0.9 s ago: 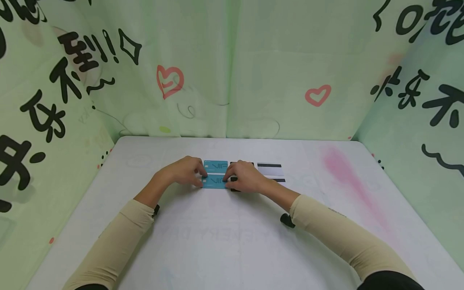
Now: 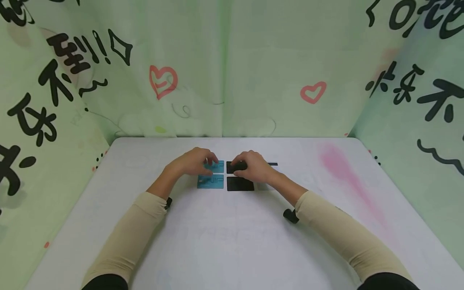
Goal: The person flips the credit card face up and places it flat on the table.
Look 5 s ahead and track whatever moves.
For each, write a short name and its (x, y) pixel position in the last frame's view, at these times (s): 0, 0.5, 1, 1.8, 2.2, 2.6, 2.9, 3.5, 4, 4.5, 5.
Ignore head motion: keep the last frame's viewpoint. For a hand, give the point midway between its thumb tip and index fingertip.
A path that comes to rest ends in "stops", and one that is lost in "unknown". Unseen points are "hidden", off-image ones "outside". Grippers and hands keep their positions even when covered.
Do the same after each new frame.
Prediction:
left hand: (221, 168) (235, 163) (239, 162) stops
right hand: (239, 168) (247, 164) (251, 161) (253, 161) (253, 163) (253, 163) stops

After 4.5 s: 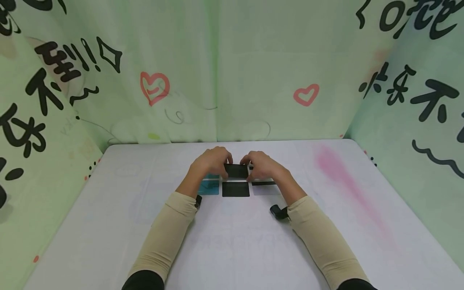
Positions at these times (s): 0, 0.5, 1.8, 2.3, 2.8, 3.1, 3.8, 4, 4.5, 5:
black credit card: (236, 171) (235, 168) (235, 164) (236, 163) (237, 162) (240, 163) stops
right hand: (250, 171) (251, 169) (250, 162) (250, 160) (250, 158) (250, 157) (250, 156) (249, 157) (247, 162) (246, 163)

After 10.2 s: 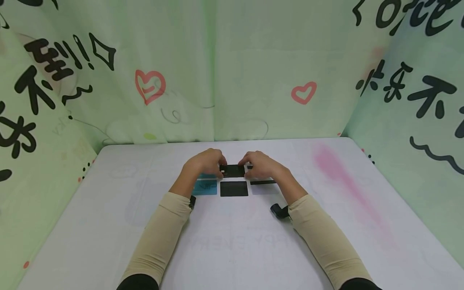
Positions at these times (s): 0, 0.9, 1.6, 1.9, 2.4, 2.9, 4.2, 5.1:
left hand: (231, 170) (234, 166) (236, 171) (236, 174) (235, 179) (236, 185) (233, 189) (234, 183)
right hand: (248, 170) (246, 168) (246, 172) (246, 173) (247, 180) (247, 185) (250, 188) (251, 184)

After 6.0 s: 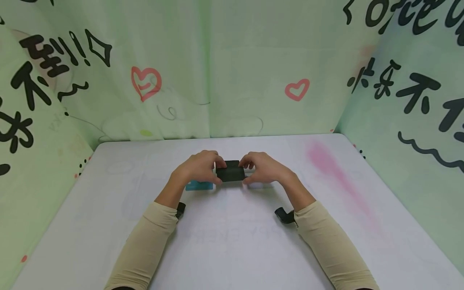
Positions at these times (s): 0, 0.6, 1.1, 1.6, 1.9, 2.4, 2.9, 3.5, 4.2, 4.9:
black VIP card: (231, 174) (231, 173) (233, 171) (236, 171) stops

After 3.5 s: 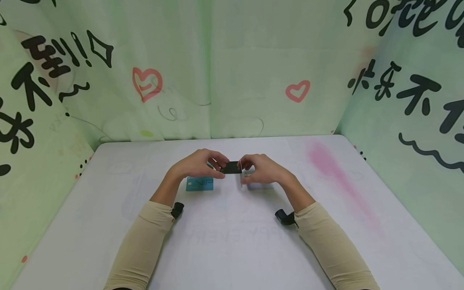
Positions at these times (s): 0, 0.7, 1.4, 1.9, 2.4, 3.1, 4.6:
black VIP card: (241, 173) (240, 170) (239, 174) (237, 173) (234, 173) (232, 178) (230, 182)
left hand: (233, 169) (234, 170) (234, 171) (234, 173) (232, 174) (229, 178) (228, 182)

